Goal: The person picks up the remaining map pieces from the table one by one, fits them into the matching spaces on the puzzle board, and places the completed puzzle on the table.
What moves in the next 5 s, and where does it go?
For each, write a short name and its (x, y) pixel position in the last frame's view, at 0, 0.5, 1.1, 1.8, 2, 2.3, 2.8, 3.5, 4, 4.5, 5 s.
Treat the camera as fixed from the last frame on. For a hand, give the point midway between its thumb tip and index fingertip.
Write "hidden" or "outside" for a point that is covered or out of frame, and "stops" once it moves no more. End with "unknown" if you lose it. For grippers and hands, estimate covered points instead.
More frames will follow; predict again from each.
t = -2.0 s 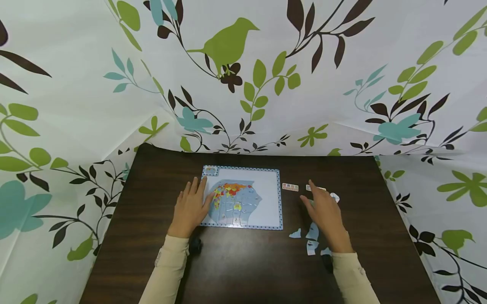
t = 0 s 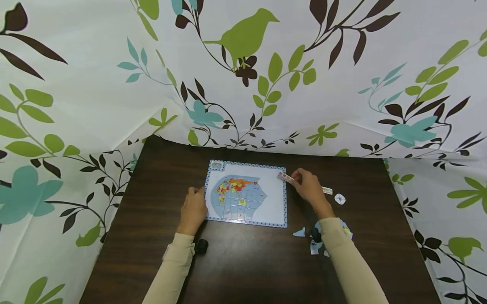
short title strip with orange lettering: (286, 178) (261, 165) (239, 167) (234, 169) stops
long title strip with blue and red lettering: (325, 190) (325, 190) (325, 190) (325, 190) (325, 190) (325, 190) (325, 190) (323, 188) (322, 188) (323, 188) (301, 171)
right hand: (291, 181) (264, 167) (242, 167) (236, 169) (238, 168) (254, 164) (308, 170) (332, 187) (331, 191) (332, 190) (309, 175)

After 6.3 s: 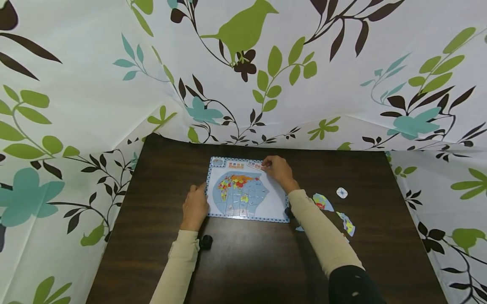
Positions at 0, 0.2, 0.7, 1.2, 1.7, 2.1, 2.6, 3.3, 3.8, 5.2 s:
round white compass piece: (342, 193) (342, 193) (342, 192) (343, 191) (344, 191) (335, 184) (296, 167) (283, 170) (279, 169) (279, 169)
green and red North America piece: (323, 203) (323, 203) (323, 203) (323, 203) (323, 203) (323, 203) (323, 203) (323, 203) (323, 203) (291, 179)
right hand: (260, 167) (260, 167) (317, 168) (349, 188) (346, 192) (339, 183) (300, 166) (282, 167) (315, 179) (293, 177)

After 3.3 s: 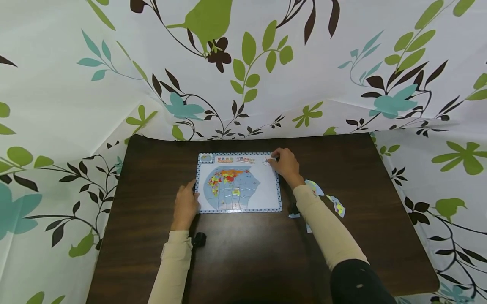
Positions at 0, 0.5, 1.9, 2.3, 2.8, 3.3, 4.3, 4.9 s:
green and red North America piece: (314, 187) (314, 187) (279, 170) (257, 171) stops
right hand: (270, 159) (303, 168) (281, 167) (259, 166) (257, 168) (256, 169) (273, 160) (337, 192)

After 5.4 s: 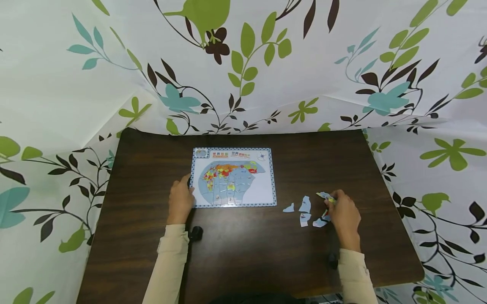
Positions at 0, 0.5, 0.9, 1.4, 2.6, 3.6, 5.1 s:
blue and yellow South America piece: (328, 198) (277, 173) (265, 177) (262, 178) stops
elongated blue ocean piece: (305, 204) (305, 204) (305, 204) (305, 204) (305, 204) (306, 203) (254, 183)
right hand: (330, 200) (280, 174) (262, 177) (258, 179) (324, 194) (306, 206) (254, 190)

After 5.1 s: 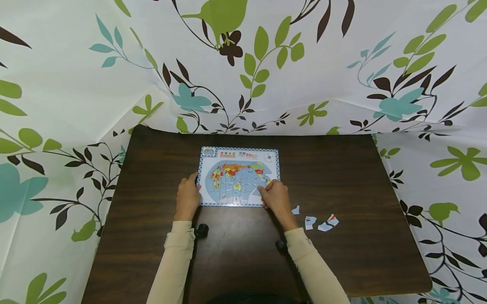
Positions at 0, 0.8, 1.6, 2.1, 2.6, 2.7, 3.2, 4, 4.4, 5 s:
squarish blue ocean piece: (310, 223) (310, 223) (310, 223) (310, 223) (310, 223) (310, 223) (310, 223) (310, 223) (310, 220) (298, 207)
right hand: (261, 191) (258, 186) (260, 186) (260, 185) (261, 184) (260, 184) (257, 182) (333, 206) (312, 219) (297, 207)

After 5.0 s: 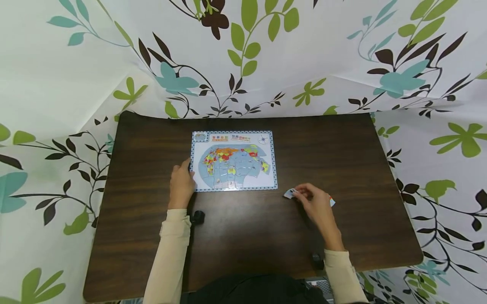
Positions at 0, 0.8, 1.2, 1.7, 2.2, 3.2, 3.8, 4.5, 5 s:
squarish blue ocean piece: (294, 193) (252, 176) stops
triangular blue ocean piece: (288, 195) (288, 195) (288, 195) (288, 195) (288, 195) (285, 170) (270, 156) (263, 155) (262, 154)
right hand: (294, 193) (245, 178) (245, 179) (248, 175) (286, 184) (287, 169) (271, 155) (265, 155) (262, 154)

